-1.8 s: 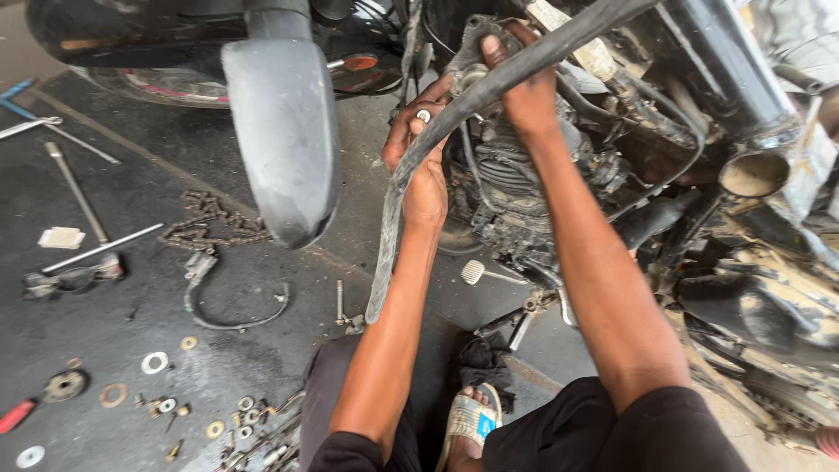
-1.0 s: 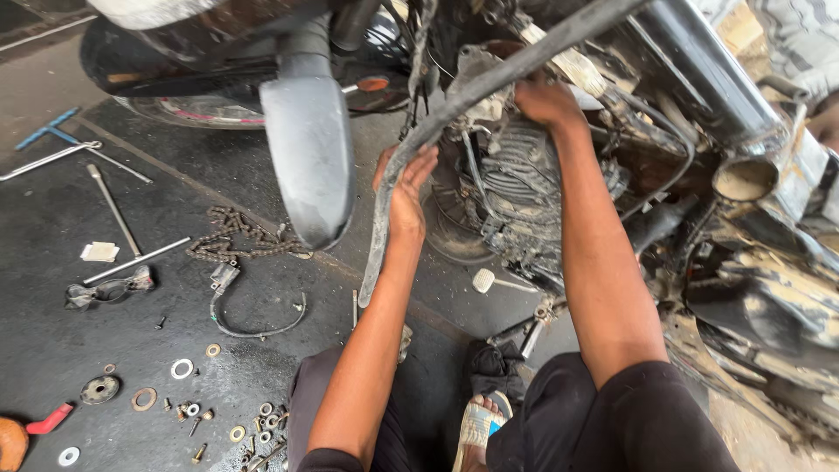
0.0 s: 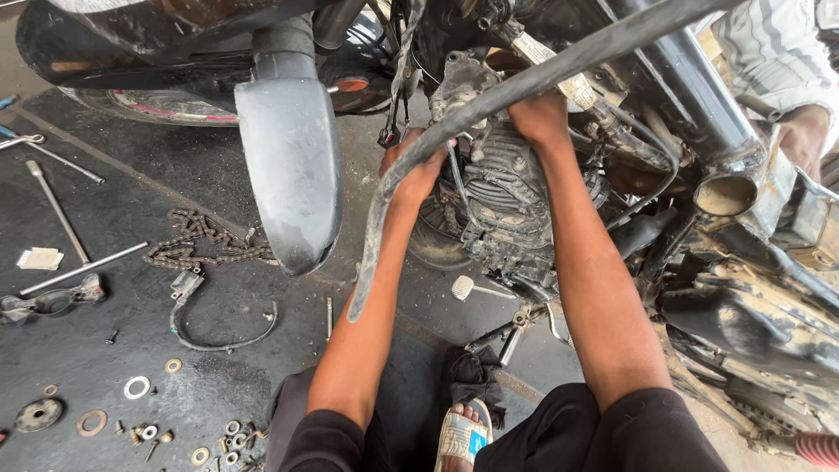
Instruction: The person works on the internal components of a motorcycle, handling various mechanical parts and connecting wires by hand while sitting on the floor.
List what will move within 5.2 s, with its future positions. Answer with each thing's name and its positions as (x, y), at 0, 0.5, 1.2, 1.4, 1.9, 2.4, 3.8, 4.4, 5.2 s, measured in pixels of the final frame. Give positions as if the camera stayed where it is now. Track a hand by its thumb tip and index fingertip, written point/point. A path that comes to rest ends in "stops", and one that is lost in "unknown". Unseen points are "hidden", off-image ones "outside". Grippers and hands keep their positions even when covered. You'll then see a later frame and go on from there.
left hand: (445, 146)/(424, 144) (436, 154)/(419, 141) (443, 157)/(436, 149) (445, 152)/(433, 159) (439, 148)/(427, 134) (457, 146)/(436, 145) (444, 142)/(436, 122) (456, 147)/(435, 105) (460, 141)/(438, 108)
right hand: (507, 97)/(509, 93) (454, 149)/(453, 121) (466, 131)/(473, 111) (464, 127)/(474, 98) (462, 135)/(469, 113) (442, 133)/(455, 83) (448, 137)/(479, 63) (442, 119)/(468, 63) (444, 117)/(494, 61)

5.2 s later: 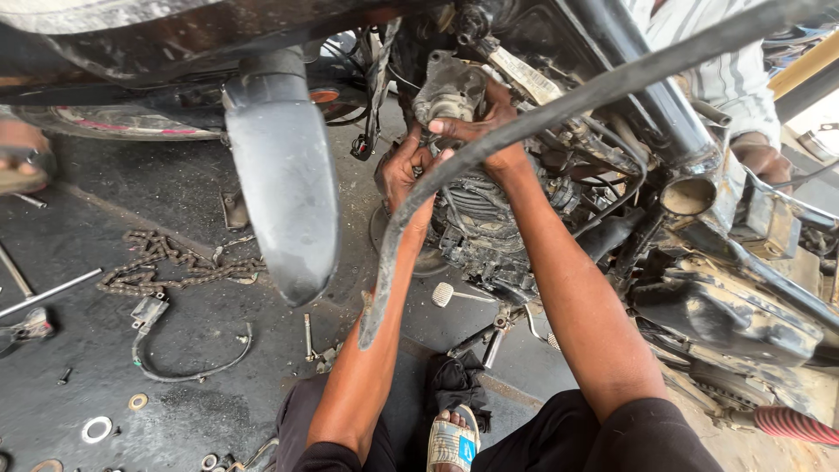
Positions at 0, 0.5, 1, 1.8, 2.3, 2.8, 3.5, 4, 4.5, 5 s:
grey metal cylinder head cover: (450, 90) (447, 95) (443, 92) (433, 89) (420, 93) (436, 91) (449, 82) (448, 79) (453, 87) (446, 98)
left hand: (449, 152)/(424, 119) (432, 145)/(413, 122) (424, 137)/(401, 112) (419, 121)/(403, 106) (400, 118)/(413, 119) (420, 119)/(414, 100) (425, 100)/(422, 84) (420, 90)/(421, 77) (426, 108)/(427, 103) (417, 112)/(418, 111)
right hand: (431, 128)/(475, 72) (502, 72)/(488, 80) (472, 87)/(470, 88) (468, 95)/(466, 86) (485, 73)/(472, 69) (456, 87)/(447, 81) (487, 93)/(476, 83) (454, 114)/(458, 110) (461, 116)/(467, 121) (456, 114)/(476, 105)

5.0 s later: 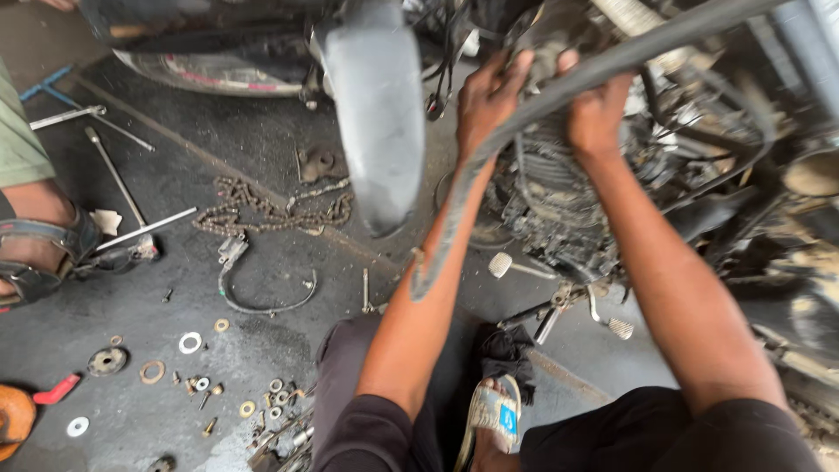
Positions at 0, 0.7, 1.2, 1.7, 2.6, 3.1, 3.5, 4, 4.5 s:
grey metal cylinder head cover: (557, 42) hidden hidden hidden (594, 34) (532, 52) (530, 42) (536, 34) (537, 29)
left hand: (528, 54)/(524, 56) (514, 90)/(514, 74) (505, 80)/(506, 76) (514, 69)/(507, 73) (547, 42)/(556, 14) (491, 63)/(500, 43) (508, 19)/outside outside outside

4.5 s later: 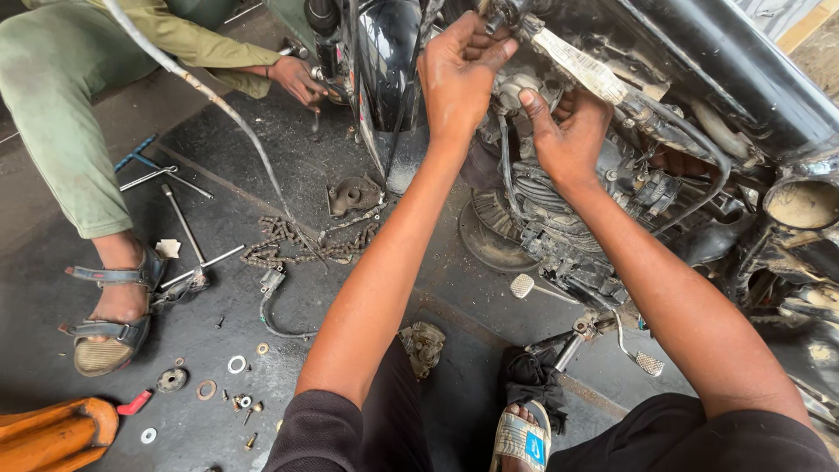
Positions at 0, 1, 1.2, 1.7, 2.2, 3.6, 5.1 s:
left hand: (514, 44)/(499, 39) (505, 41)/(499, 38) (504, 41)/(498, 38) (511, 48)/(504, 31) (505, 46)/(504, 29) (510, 32)/(494, 22) (511, 33)/(502, 56)
right hand: (523, 91)/(546, 77) (515, 92)/(543, 68) (516, 92)/(540, 70) (514, 94)/(539, 70) (510, 91)/(535, 67) (512, 89)/(538, 72) (512, 92)/(533, 105)

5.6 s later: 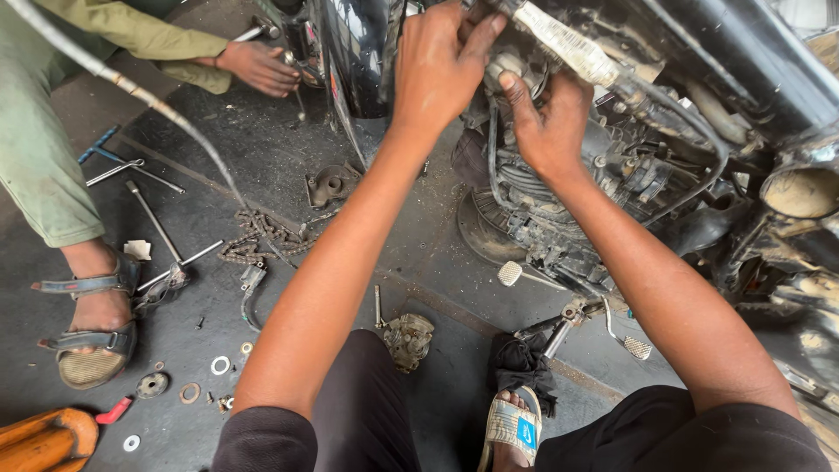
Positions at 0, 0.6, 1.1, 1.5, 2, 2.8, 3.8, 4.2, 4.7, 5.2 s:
grey metal cylinder head cover: (510, 63) (511, 56) (514, 52) (515, 60) (518, 59) (514, 64) (527, 59) (531, 63) (524, 59) (534, 63)
left hand: (500, 16)/(475, 29) (489, 7)/(491, 1) (490, 27)/(484, 5) (490, 12)/(491, 22) (488, 25)/(488, 27) (482, 17)/(497, 46) (497, 23)/(511, 40) (505, 21)/(502, 28) (500, 19)/(506, 29) (506, 22)/(521, 39)
right hand: (502, 77)/(521, 74) (502, 69)/(523, 63) (503, 67)/(526, 80) (500, 70)/(526, 90) (503, 67)/(530, 98) (501, 73)/(518, 88) (510, 72)/(535, 83) (513, 74)/(541, 85) (514, 77)/(542, 76) (518, 73)/(539, 97)

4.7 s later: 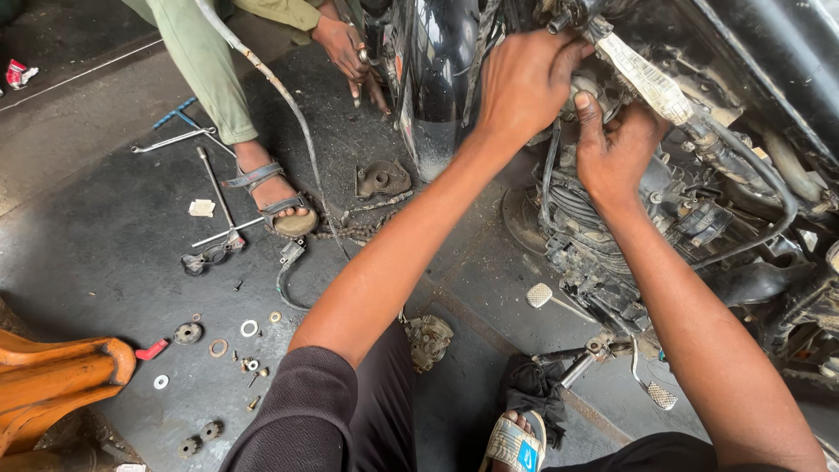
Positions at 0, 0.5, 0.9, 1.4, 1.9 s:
left hand: (576, 43)/(580, 53) (581, 46)/(593, 64) (578, 38)/(590, 59) (575, 47)/(555, 44) (565, 34)/(584, 56)
right hand: (579, 99)/(605, 102) (584, 96)/(599, 122) (576, 93)/(594, 119) (572, 89)/(593, 109) (578, 91)/(600, 113)

